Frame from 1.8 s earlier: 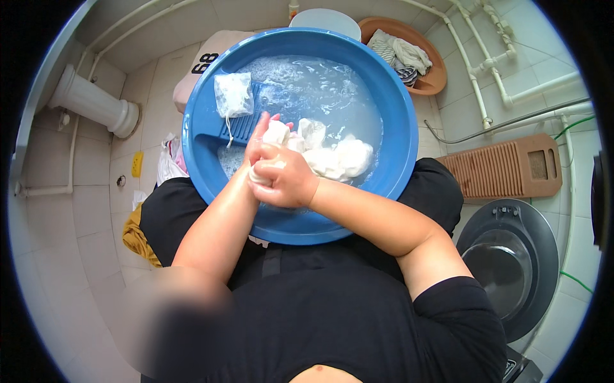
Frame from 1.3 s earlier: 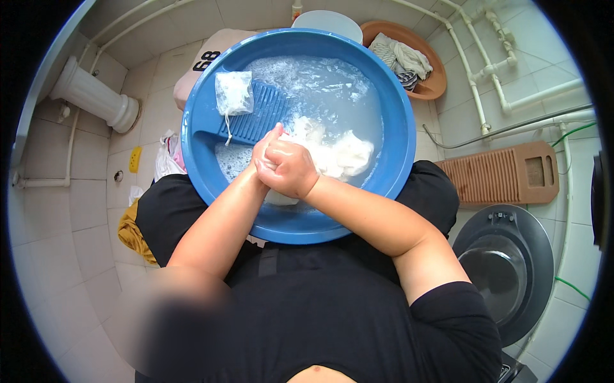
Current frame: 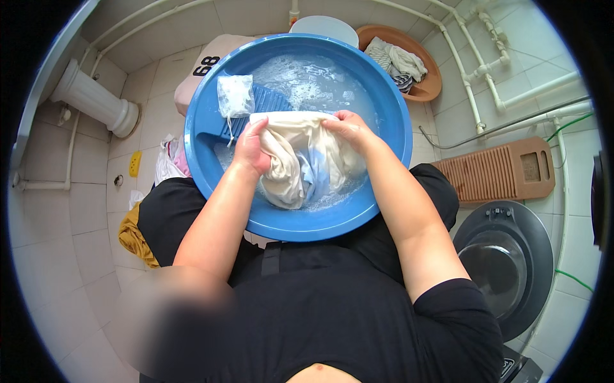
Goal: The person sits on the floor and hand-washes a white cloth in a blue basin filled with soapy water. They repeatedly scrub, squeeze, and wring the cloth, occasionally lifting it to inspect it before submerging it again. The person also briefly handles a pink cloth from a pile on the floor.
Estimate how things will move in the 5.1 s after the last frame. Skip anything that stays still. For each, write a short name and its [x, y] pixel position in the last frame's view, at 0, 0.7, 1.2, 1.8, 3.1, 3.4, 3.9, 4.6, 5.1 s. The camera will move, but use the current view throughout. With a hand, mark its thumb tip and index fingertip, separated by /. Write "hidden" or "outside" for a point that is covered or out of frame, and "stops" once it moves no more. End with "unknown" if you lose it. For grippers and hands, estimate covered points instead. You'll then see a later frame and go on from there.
white cloth with light blue patch: [302, 158] [294, 159] [294, 171] [308, 160] [318, 167] [326, 169] [304, 157] [299, 172] [299, 160]
left hand: [265, 121]/[268, 117] [265, 113]/[282, 112] [279, 127]/[293, 127] [280, 124]/[280, 128] [297, 171]/[298, 164] [303, 179]/[299, 168] [267, 126]/[273, 126] [278, 126]/[291, 128] [274, 121]/[286, 122]
right hand: [320, 127]/[325, 126] [271, 172]/[279, 165] [288, 125]/[296, 132] [323, 131]/[332, 127] [321, 138]/[318, 136] [337, 144]/[339, 139] [321, 147]/[331, 147] [271, 162]/[275, 152] [298, 115]/[310, 120]

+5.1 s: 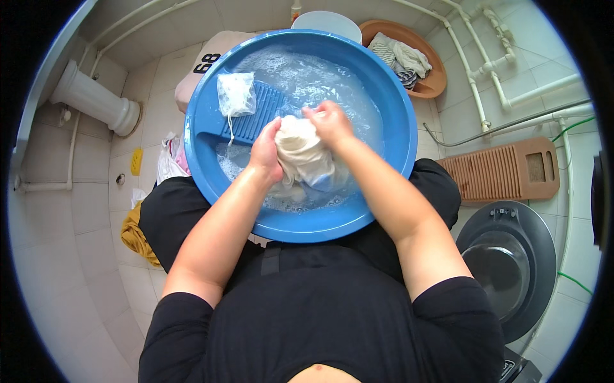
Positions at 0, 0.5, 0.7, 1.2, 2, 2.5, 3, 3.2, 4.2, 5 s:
white cloth with light blue patch: [304, 158] [310, 153] [295, 156] [309, 161] [327, 155] [331, 159] [328, 154] [318, 141] [332, 135] [334, 125]
left hand: [280, 118]/[292, 119] [278, 117]/[282, 116] [266, 113]/[283, 114] [296, 128]/[310, 131] [312, 168]/[309, 140] [315, 178]/[324, 153] [304, 148]/[305, 134] [278, 115]/[274, 108] [324, 152]/[308, 113] [317, 163]/[315, 143]
right hand: [304, 112]/[317, 117] [314, 121]/[323, 116] [270, 161]/[271, 151] [308, 112]/[319, 115] [334, 104]/[333, 114] [328, 149]/[326, 123] [344, 138]/[344, 129] [363, 102]/[363, 92] [363, 84]/[362, 68] [353, 97]/[353, 85]

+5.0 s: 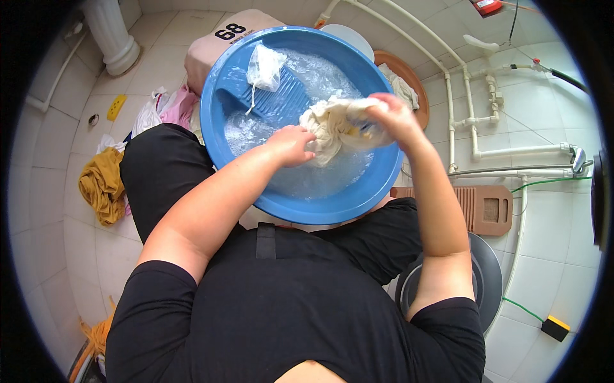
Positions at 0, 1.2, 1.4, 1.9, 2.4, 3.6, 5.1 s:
white cloth with light blue patch: [341, 126] [362, 117] [354, 124] [330, 134] [323, 138] [395, 78] [317, 132]
left hand: [312, 156]/[313, 138] [335, 137]/[330, 115] [328, 131]/[327, 119] [293, 141]/[273, 133] [297, 159]/[317, 123] [351, 105]/[336, 69] [309, 102]/[316, 93]
right hand: [370, 109]/[369, 99] [391, 86]/[379, 81] [388, 89]/[378, 87] [392, 97]/[395, 87] [336, 145]/[340, 115] [454, 66]/[439, 53] [332, 114]/[304, 114]

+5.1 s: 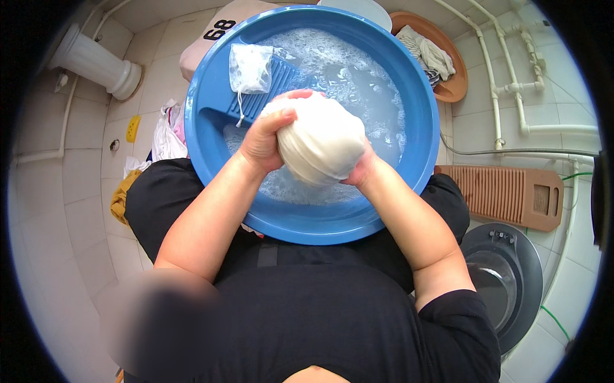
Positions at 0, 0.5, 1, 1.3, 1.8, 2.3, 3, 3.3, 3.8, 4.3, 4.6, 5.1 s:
white cloth with light blue patch: [319, 137] [324, 126] [318, 137] [317, 141] [327, 119] [331, 117] [326, 143] [331, 148] [327, 144] [316, 158] [321, 152] [318, 151]
left hand: [293, 109]/[310, 88] [299, 108]/[303, 105] [296, 110]/[320, 109] [302, 112]/[326, 112] [278, 86]/[301, 87] [297, 102]/[293, 93] [322, 190]/[310, 183] [340, 145]/[330, 145] [314, 123]/[313, 118] [299, 94]/[312, 100] [307, 103]/[317, 103] [298, 94]/[308, 96]
right hand: [337, 108]/[303, 114] [350, 93]/[331, 95] [340, 116]/[341, 116] [332, 124]/[341, 125] [377, 81]/[347, 97] [401, 96]/[403, 90] [352, 132]/[351, 108] [362, 103]/[363, 91] [359, 107]/[380, 109] [281, 155]/[280, 142] [328, 95]/[336, 97] [312, 108]/[317, 106]

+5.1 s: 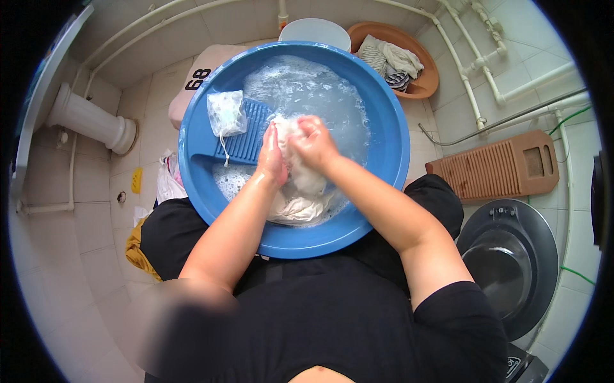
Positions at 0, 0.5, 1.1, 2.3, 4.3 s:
white cloth with light blue patch: [302, 174] [307, 186] [310, 172] [311, 183] [308, 169]
left hand: [273, 126]/[284, 126] [290, 135]/[306, 136] [277, 132]/[270, 127] [323, 170]/[315, 159] [281, 134]/[278, 115]
right hand: [289, 136]/[294, 134] [294, 128]/[300, 130] [322, 150]/[335, 153] [311, 128]/[321, 136] [331, 153]/[331, 143]

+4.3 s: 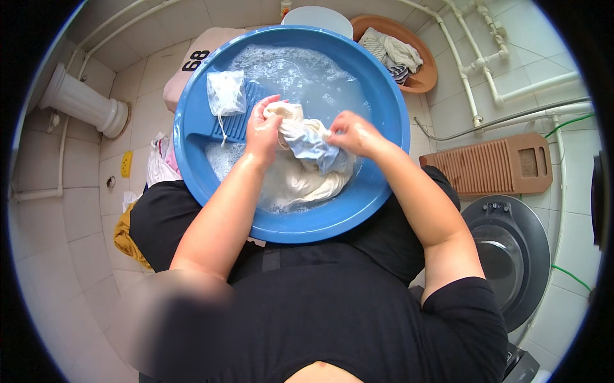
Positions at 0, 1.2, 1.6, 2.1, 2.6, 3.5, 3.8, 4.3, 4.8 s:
white cloth with light blue patch: [307, 153] [311, 158] [310, 168] [307, 166] [308, 167] [312, 161] [312, 159] [307, 174] [309, 161]
left hand: [283, 117]/[280, 98] [271, 106]/[286, 105] [291, 118]/[299, 120] [275, 112]/[296, 116] [274, 107]/[279, 109] [281, 111]/[285, 112] [275, 114]/[274, 111] [282, 116]/[293, 120] [255, 103]/[266, 108]
right hand: [331, 138]/[331, 128] [313, 122]/[318, 120] [272, 152]/[275, 145] [297, 111]/[301, 113] [286, 116]/[285, 118] [315, 100]/[323, 109] [313, 126]/[322, 120] [278, 145]/[287, 142] [316, 115]/[321, 109]

